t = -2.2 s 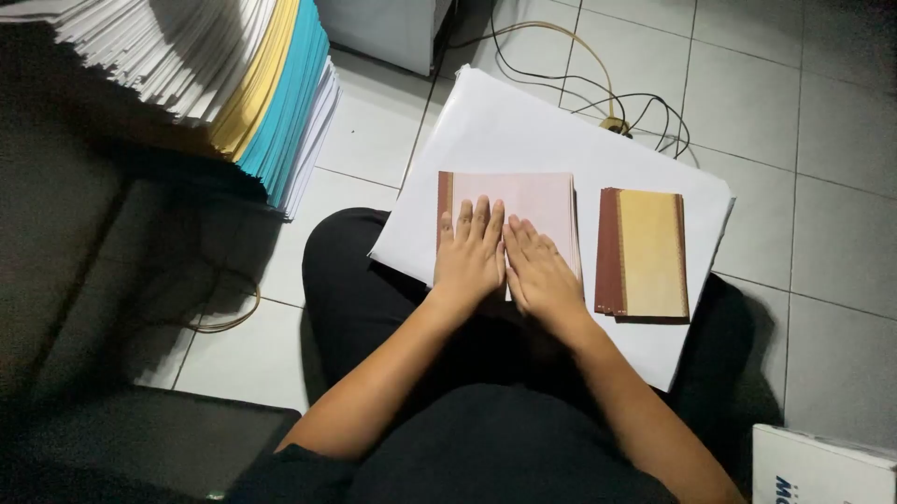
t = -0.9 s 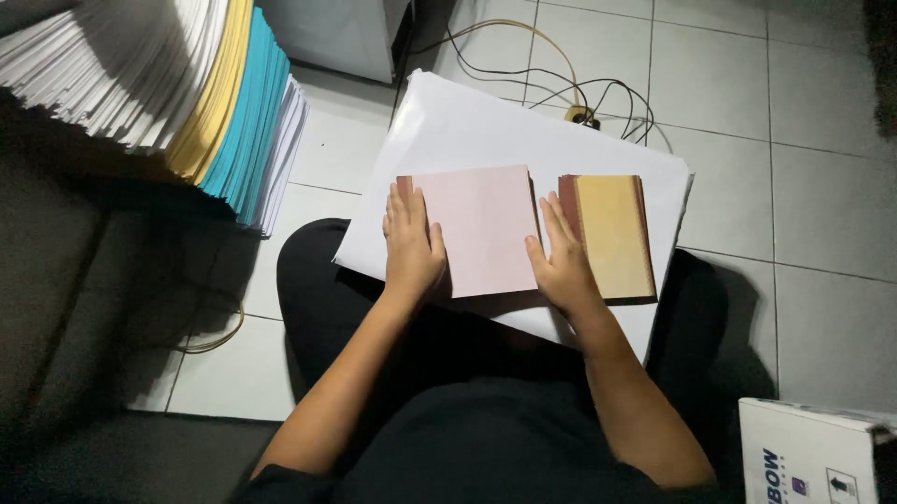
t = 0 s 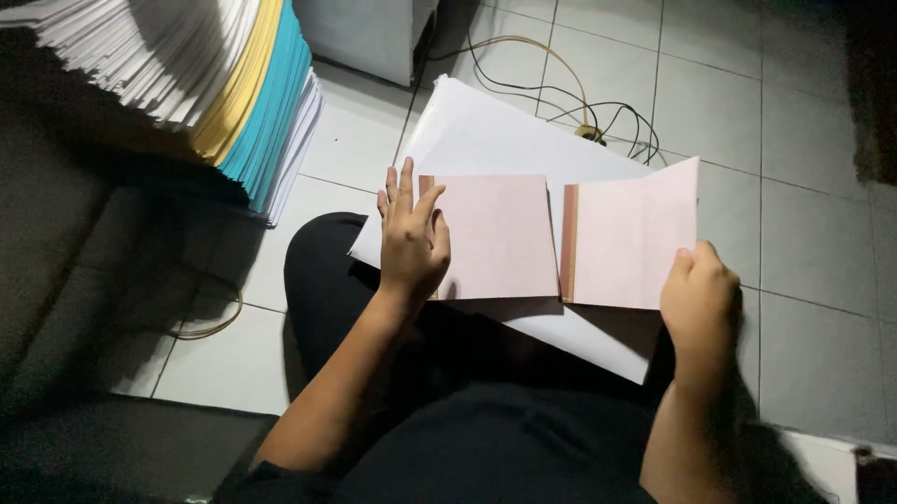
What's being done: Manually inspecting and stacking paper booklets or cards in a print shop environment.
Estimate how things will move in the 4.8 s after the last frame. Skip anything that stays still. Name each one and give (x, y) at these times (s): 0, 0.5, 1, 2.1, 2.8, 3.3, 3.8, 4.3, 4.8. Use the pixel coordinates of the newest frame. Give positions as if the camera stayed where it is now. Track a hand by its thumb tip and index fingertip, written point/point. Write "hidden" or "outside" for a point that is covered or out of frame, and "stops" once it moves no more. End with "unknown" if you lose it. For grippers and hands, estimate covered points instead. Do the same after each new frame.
folded yellow card with pink inside: (631, 241) (512, 229) (488, 238) (486, 237) (486, 237) (486, 237) (486, 237) (486, 237) hidden
folded yellow card with pink inside: hidden (616, 250) (616, 250) (616, 250) (616, 250) (616, 250) (617, 250) (619, 187) (487, 236)
left hand: (434, 222)/(445, 188) (513, 257)/(520, 216) (492, 246)/(482, 211) (488, 213)/(491, 177) (508, 214)/(508, 178) (507, 255)/(514, 217) (501, 253)/(508, 215) (441, 223)/(449, 181) (492, 247)/(485, 213)
right hand: (688, 256)/(690, 282) (556, 245)/(558, 230) (541, 251)/(550, 238) (502, 212)/(517, 175) (512, 261)/(526, 220) (553, 268)/(575, 228) (617, 286)/(654, 246) (652, 231)/(682, 209) (539, 254)/(550, 233)

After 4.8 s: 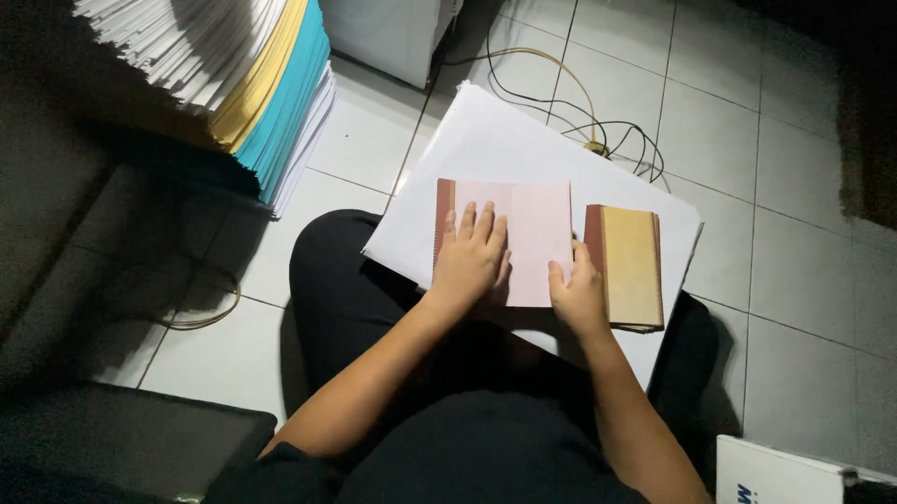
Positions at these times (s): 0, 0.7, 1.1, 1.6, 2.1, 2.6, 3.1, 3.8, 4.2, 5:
folded yellow card with pink inside: (622, 266) (622, 266) (622, 266) (622, 266) (622, 266) (674, 262) (726, 236) (505, 245) stops
left hand: (509, 255)/(504, 221) (501, 247)/(495, 210) (498, 247)/(490, 208) (515, 220)/(514, 184) (519, 261)/(522, 220) (514, 259)/(519, 218) (500, 254)/(508, 225) (503, 254)/(504, 224) (507, 257)/(502, 218) (500, 222)/(505, 187)
right hand: (553, 265)/(565, 245) (516, 222)/(502, 187) (511, 241)/(504, 200) (519, 270)/(535, 232) (524, 272)/(533, 233) (592, 289)/(649, 265) (744, 281)/(747, 315) (556, 267)/(569, 245) (548, 275)/(578, 238) (504, 296)/(509, 253)

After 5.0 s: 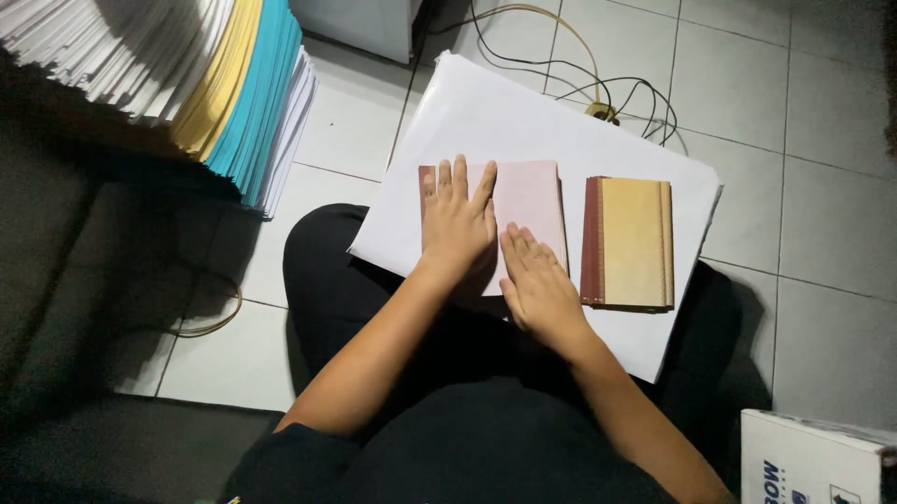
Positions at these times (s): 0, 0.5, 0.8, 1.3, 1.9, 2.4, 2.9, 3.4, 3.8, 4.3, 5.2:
folded yellow card with pink inside: (628, 242) (628, 242) (628, 242) (628, 242) (634, 244) (634, 249) (517, 216) (494, 228) stops
left hand: (490, 204)/(493, 165) (490, 203)/(491, 162) (507, 272)/(511, 227) (509, 246)/(504, 201) (505, 248)/(505, 204) (495, 256)/(501, 208) (481, 244)/(490, 197) (495, 246)/(488, 207) (494, 247)/(491, 205) (492, 204)/(496, 164) (507, 244)/(515, 202)
right hand: (500, 282)/(502, 236) (517, 233)/(530, 192) (518, 232)/(529, 190) (518, 233)/(530, 190) (589, 269)/(657, 229) (700, 261)/(695, 246) (576, 238)/(584, 217) (546, 245)/(558, 225) (505, 225)/(498, 190) (502, 262)/(503, 219) (601, 257)/(641, 234)

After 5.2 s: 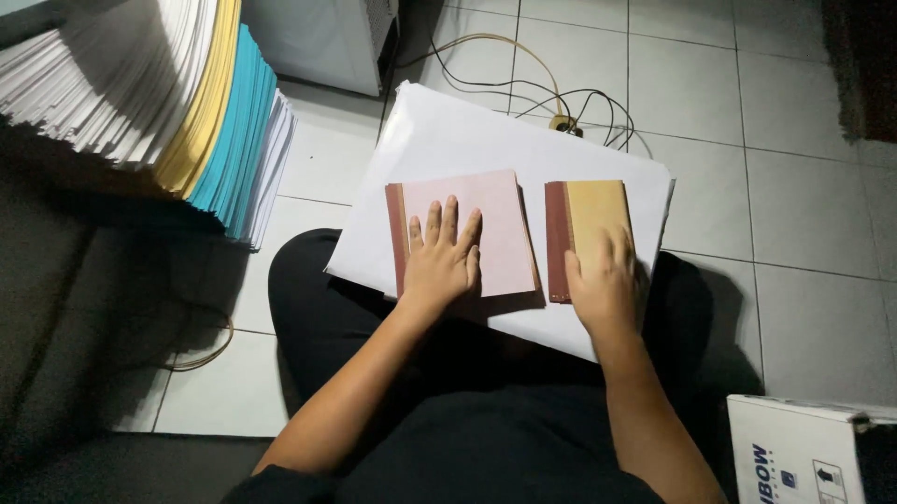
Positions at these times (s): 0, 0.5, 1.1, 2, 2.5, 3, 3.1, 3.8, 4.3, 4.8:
folded yellow card with pink inside: (590, 241) (587, 240) (585, 239) (475, 221) (462, 237) stops
left hand: (475, 251)/(478, 211) (476, 250)/(478, 210) (477, 248)/(478, 209) (448, 238)/(451, 197) (461, 244)/(456, 210) (463, 237)/(463, 200) (459, 222)/(461, 185) (460, 225)/(465, 190) (468, 249)/(472, 212) (466, 248)/(471, 211)
right hand: (564, 255)/(601, 230) (586, 268)/(624, 237) (593, 273)/(615, 225) (521, 241)/(541, 209) (494, 251)/(518, 210) (476, 240)/(468, 204) (475, 261)/(469, 221) (472, 271)/(473, 227) (550, 267)/(600, 235) (569, 260)/(609, 229)

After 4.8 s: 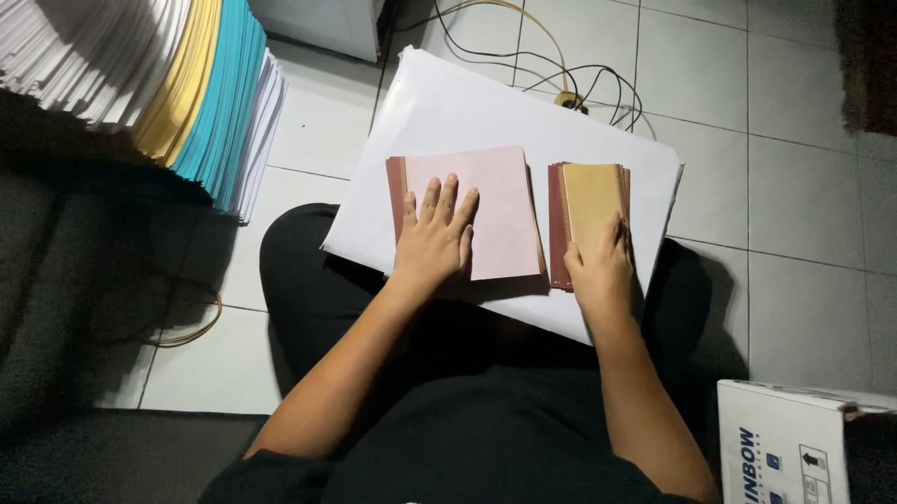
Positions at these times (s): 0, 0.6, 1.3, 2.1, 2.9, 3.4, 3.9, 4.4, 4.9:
folded yellow card with pink inside: (590, 225) (615, 174) (464, 216) (462, 217) (462, 217) (462, 217) (462, 217) hidden hidden
folded yellow card with pink inside: hidden hidden (591, 225) (591, 225) (591, 225) (588, 226) (620, 212) (471, 213) (467, 215)
left hand: (469, 229)/(475, 190) (435, 211)/(436, 177) (468, 223)/(462, 184) (460, 184)/(461, 144) (472, 244)/(476, 206) (470, 245)/(476, 207) (459, 244)/(461, 208) (473, 228)/(478, 189) (462, 227)/(461, 191)
right hand: (573, 244)/(616, 214) (696, 214)/(694, 178) (529, 231)/(540, 194) (475, 237)/(472, 195) (548, 236)/(558, 201) (562, 251)/(619, 220) (677, 235)/(685, 268) (526, 221)/(521, 218) (519, 228)/(528, 213)

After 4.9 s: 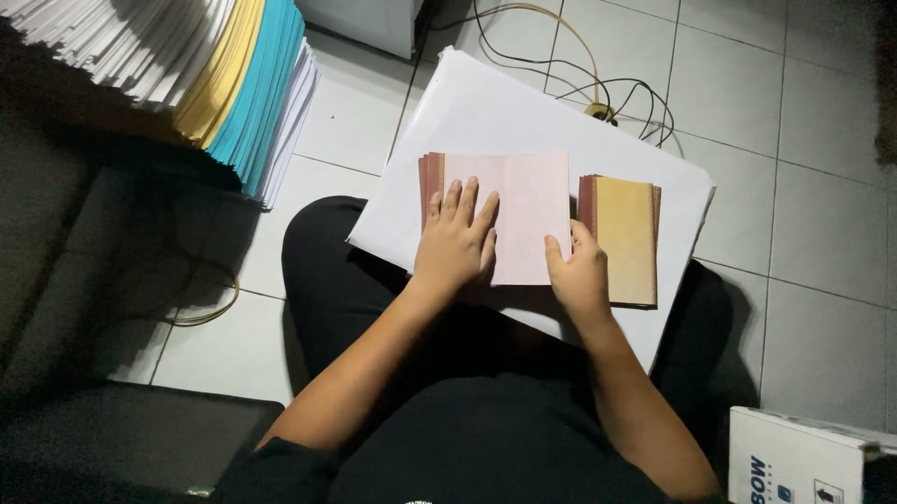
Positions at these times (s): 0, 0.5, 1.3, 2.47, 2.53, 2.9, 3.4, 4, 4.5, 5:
stack of opened pink cards: (495, 220) (495, 220) (495, 220) (534, 237) (541, 236) (539, 232) (530, 238) (502, 230) stops
left hand: (493, 231)/(495, 196) (494, 202)/(498, 164) (496, 194)/(498, 152) (481, 227)/(450, 182) (487, 231)/(470, 183) (496, 241)/(506, 196) (485, 262)/(464, 209) (454, 221)/(407, 164) (520, 250)/(525, 209) (507, 231)/(512, 208)
right hand: (550, 237)/(560, 223) (512, 237)/(504, 197) (520, 263)/(530, 221) (597, 271)/(654, 186) (592, 281)/(671, 204) (571, 251)/(565, 181) (575, 263)/(577, 247) (530, 224)/(538, 213) (591, 258)/(627, 236) (589, 267)/(650, 237)

